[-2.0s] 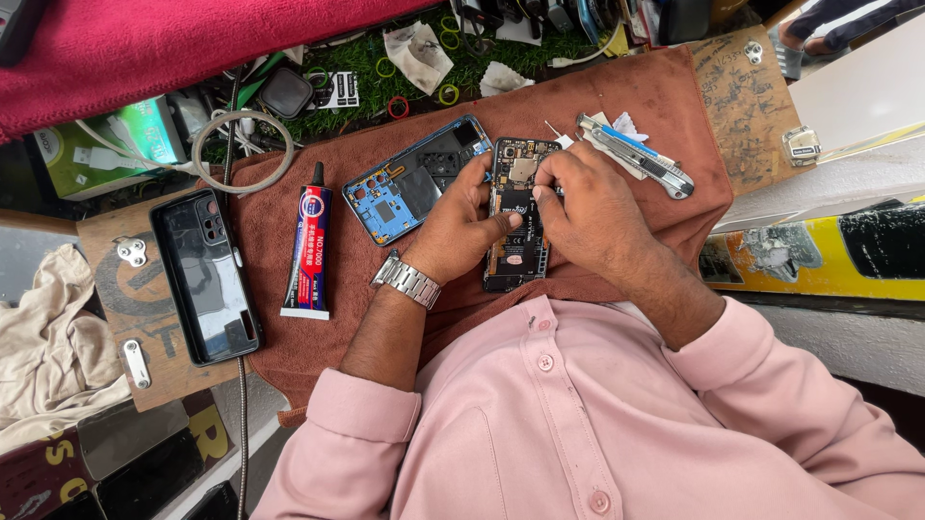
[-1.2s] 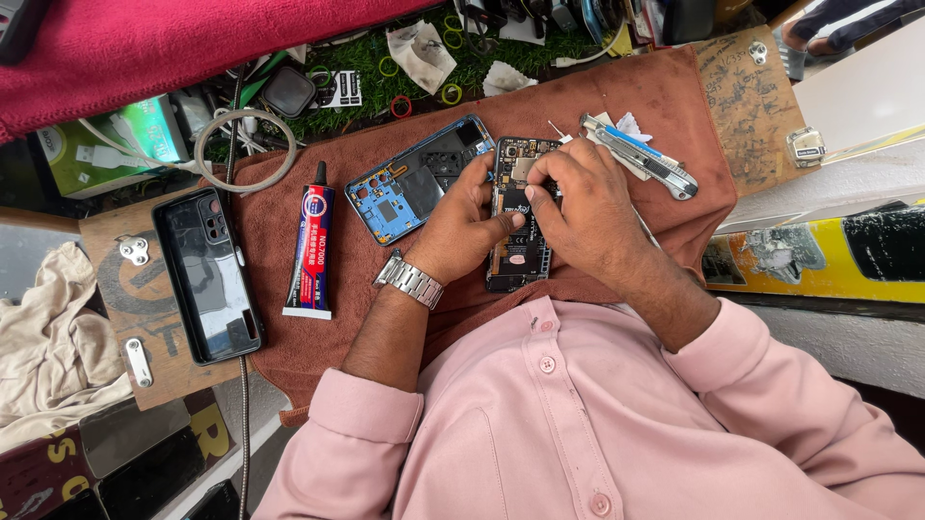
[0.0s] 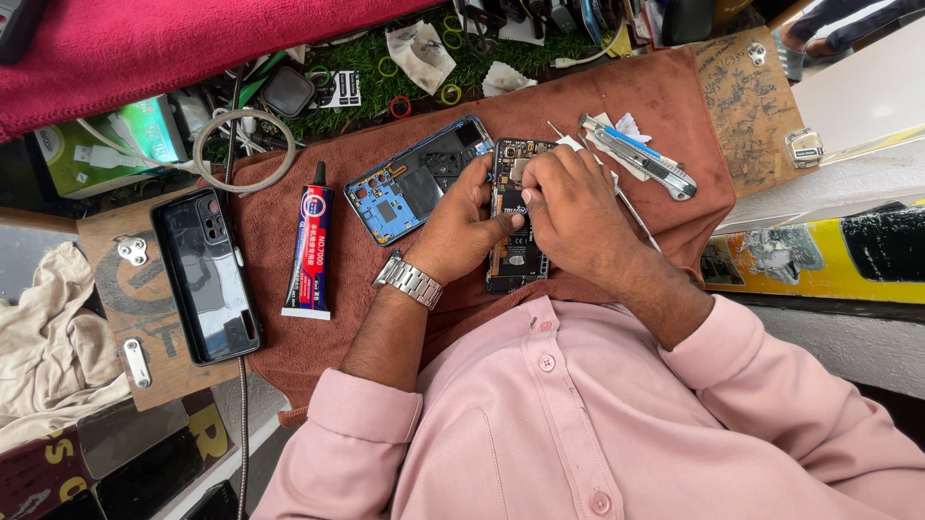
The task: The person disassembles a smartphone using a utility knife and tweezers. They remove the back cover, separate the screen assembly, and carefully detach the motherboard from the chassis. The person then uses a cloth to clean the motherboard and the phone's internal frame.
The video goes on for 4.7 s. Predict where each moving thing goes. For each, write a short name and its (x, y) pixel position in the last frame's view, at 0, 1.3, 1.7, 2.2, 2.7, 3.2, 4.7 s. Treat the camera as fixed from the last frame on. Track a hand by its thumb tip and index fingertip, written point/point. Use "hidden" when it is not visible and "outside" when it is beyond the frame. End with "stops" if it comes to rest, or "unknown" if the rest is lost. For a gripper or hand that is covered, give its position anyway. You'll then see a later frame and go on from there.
black phone motherboard: (516, 165) (554, 184) stops
left hand: (522, 222)/(514, 154) (542, 264)/(551, 197) (533, 260)/(545, 203) (530, 265)/(550, 197) (529, 265)/(543, 204) (528, 264)/(543, 201) (528, 264)/(542, 194)
right hand: (532, 198)/(532, 184) (654, 174)/(648, 150) (655, 164)/(654, 150) (628, 177)/(629, 161) (586, 227)/(566, 221) (582, 227)/(570, 217) (578, 213)/(573, 196)

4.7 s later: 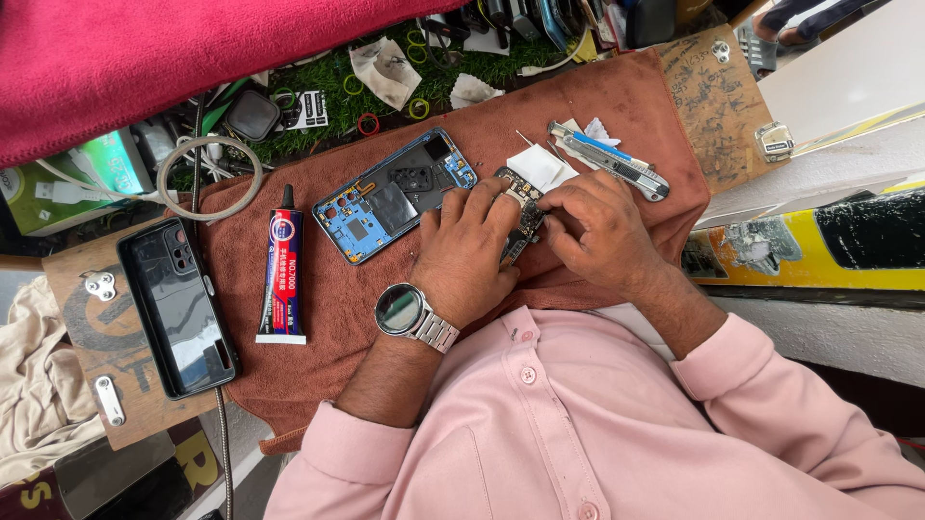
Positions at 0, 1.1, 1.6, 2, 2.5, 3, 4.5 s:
opened phone chassis with battery: (502, 234) (493, 203) (496, 194) (494, 193) hidden hidden hidden
black phone motherboard: (522, 198) (509, 171) (512, 164) (503, 171) hidden hidden hidden
pink towel: (159, 61) (159, 61) (159, 61) (159, 61) (159, 61) outside (239, 7)
left hand: (505, 276)/(513, 207) (499, 240)/(511, 187) (500, 230)/(514, 180) (508, 228)/(505, 179) outside outside outside

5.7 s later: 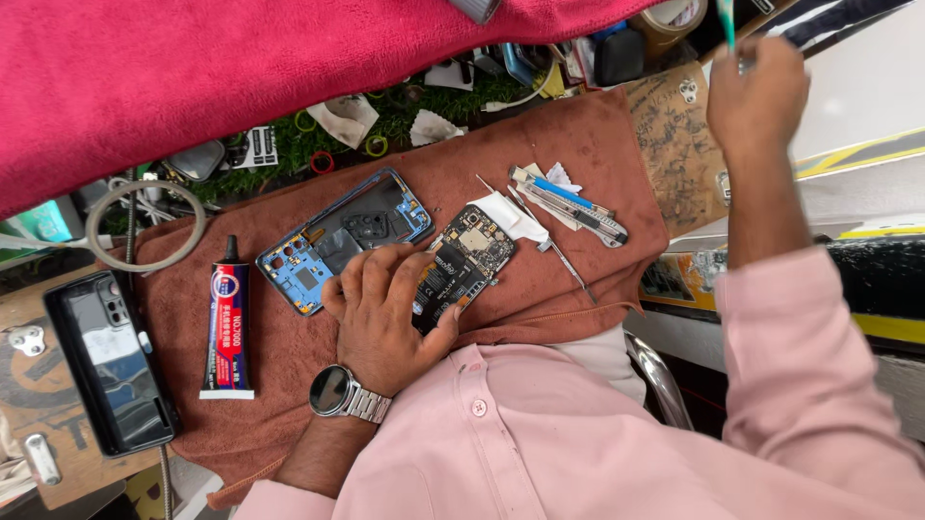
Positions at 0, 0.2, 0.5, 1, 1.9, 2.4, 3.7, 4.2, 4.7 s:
teal toothbrush: (727, 22) (702, 80) (578, 160) (566, 173) stops
red tweezers: hidden hidden hidden (609, 263) (551, 244) (543, 265) (542, 283) (563, 286) (552, 259)
left hand: (453, 312)/(428, 257) (458, 316)/(434, 263) (461, 317)/(438, 275) (475, 333)/(433, 262) (480, 332)/(442, 262) (478, 331)/(442, 266) (478, 329)/(440, 264) (501, 321)/(503, 268) (494, 309)/(499, 269)
right hand: (725, 50)/(741, 54) (701, 152)/(709, 152) (624, 201)/(634, 190) (599, 227)/(575, 247) (588, 244)/(559, 230) (562, 281)/(543, 243) (536, 293)/(538, 275) (549, 289)/(558, 275) (554, 277)/(560, 252)

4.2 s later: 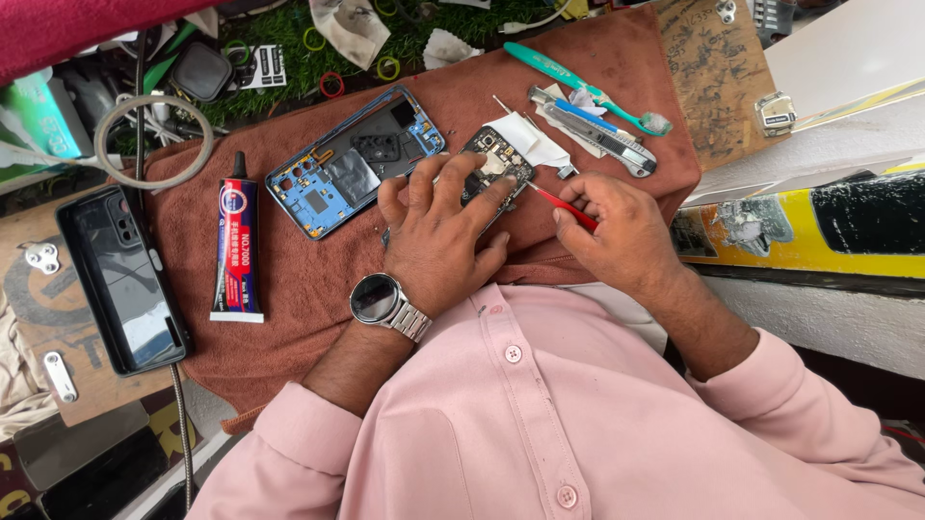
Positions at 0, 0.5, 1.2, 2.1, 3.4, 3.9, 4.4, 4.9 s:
red tweezers: (571, 211) (562, 180) (579, 236) (571, 233) (578, 222) (576, 225) (597, 200) (597, 196)
left hand: (503, 243)/(509, 184) (496, 232)/(505, 187) (495, 228)/(495, 188) (500, 228)/(500, 188) (497, 228)/(501, 191) (498, 224)/(500, 197) stops
right hand: (556, 214)/(566, 199) (563, 199)/(570, 174) (543, 228)/(548, 214) (533, 227)/(536, 214) (539, 221)/(541, 208) (540, 229)/(538, 213) (563, 199)/(560, 186) (561, 194)/(561, 178)

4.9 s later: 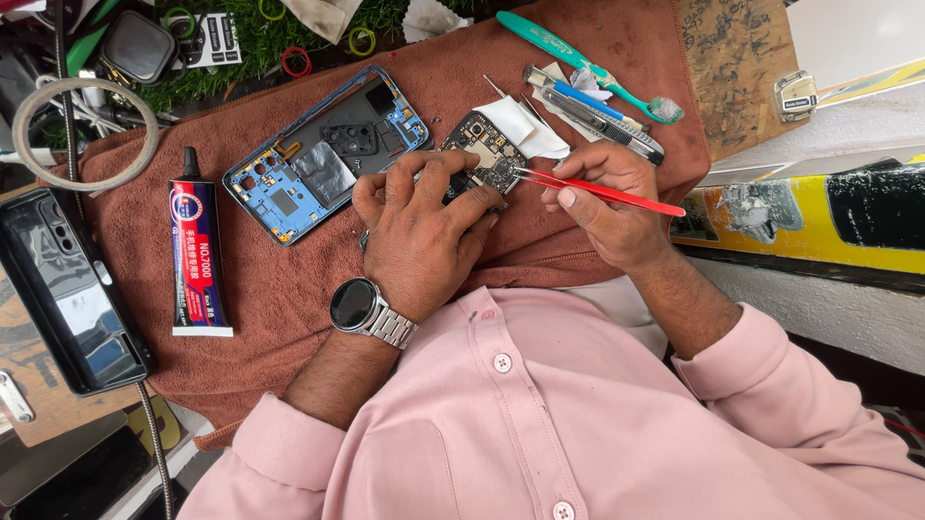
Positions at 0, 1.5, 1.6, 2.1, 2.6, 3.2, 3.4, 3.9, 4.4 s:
red tweezers: (604, 194) (571, 221) (577, 221) (594, 204) (582, 215) (587, 201) (584, 206) (554, 241) (546, 241)
left hand: (491, 225)/(498, 201) (480, 220)/(483, 188) (481, 219)/(483, 191) (487, 213)/(485, 199) (483, 219)/(477, 195) (484, 217)/(481, 202) (483, 217)/(480, 203) (480, 220)/(481, 206) (485, 209)/(446, 142)
right hand: (565, 191)/(564, 172) (525, 222)/(517, 208) (531, 223)/(525, 208) (540, 203)/(544, 191) (529, 215)/(530, 200) (541, 199)/(542, 190) (535, 203)/(538, 192) (524, 225)/(515, 210) (525, 228)/(521, 217)

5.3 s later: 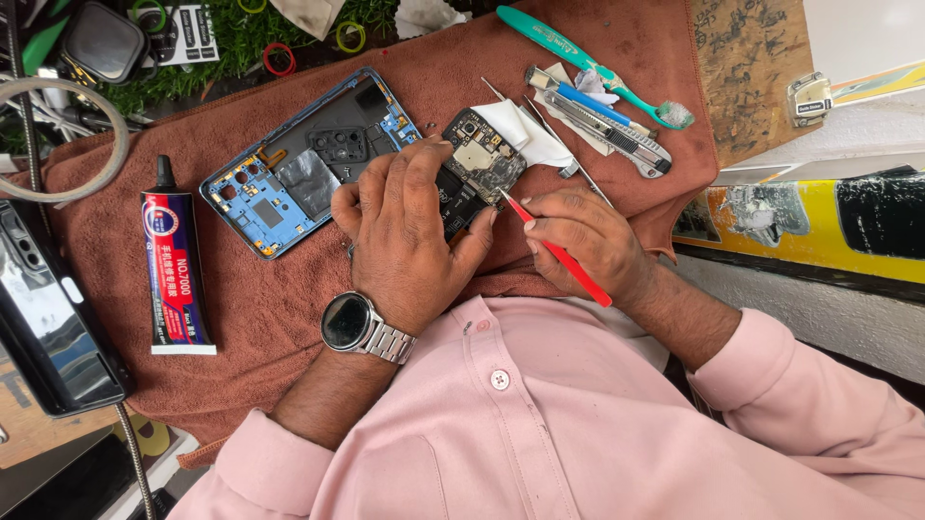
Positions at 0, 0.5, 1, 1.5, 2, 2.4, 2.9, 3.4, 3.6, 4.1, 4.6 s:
opened phone chassis with battery: (451, 195) (455, 205) (455, 228) (416, 285) stops
black phone motherboard: (483, 155) (489, 160) (499, 166) (438, 271) (472, 395) (465, 383) (447, 372) (452, 357) (459, 346) (456, 367) (461, 392)
red tweezers: (558, 251) (574, 249) (608, 189) (770, 338) (748, 432) (764, 494) (792, 498) (811, 382) (811, 386) (797, 389) (784, 406)
left hand: (492, 216)/(443, 145) (505, 211)/(442, 129) (515, 238)/(526, 220) (460, 290)/(433, 244) (531, 415)/(452, 364) (521, 409)/(440, 352) (506, 406)/(448, 338) (511, 400)/(474, 269) (523, 391)/(493, 283) (524, 398)/(486, 296) (525, 406)/(492, 322)
right hand: (531, 240)/(532, 227) (539, 246)/(549, 219) (539, 170)/(568, 156) (764, 354)/(772, 224) (681, 387)/(730, 335) (671, 414)/(735, 388) (682, 396)/(806, 402) (759, 388)/(847, 298) (747, 377)/(847, 329) (719, 377)/(826, 343) (697, 369)/(774, 366)

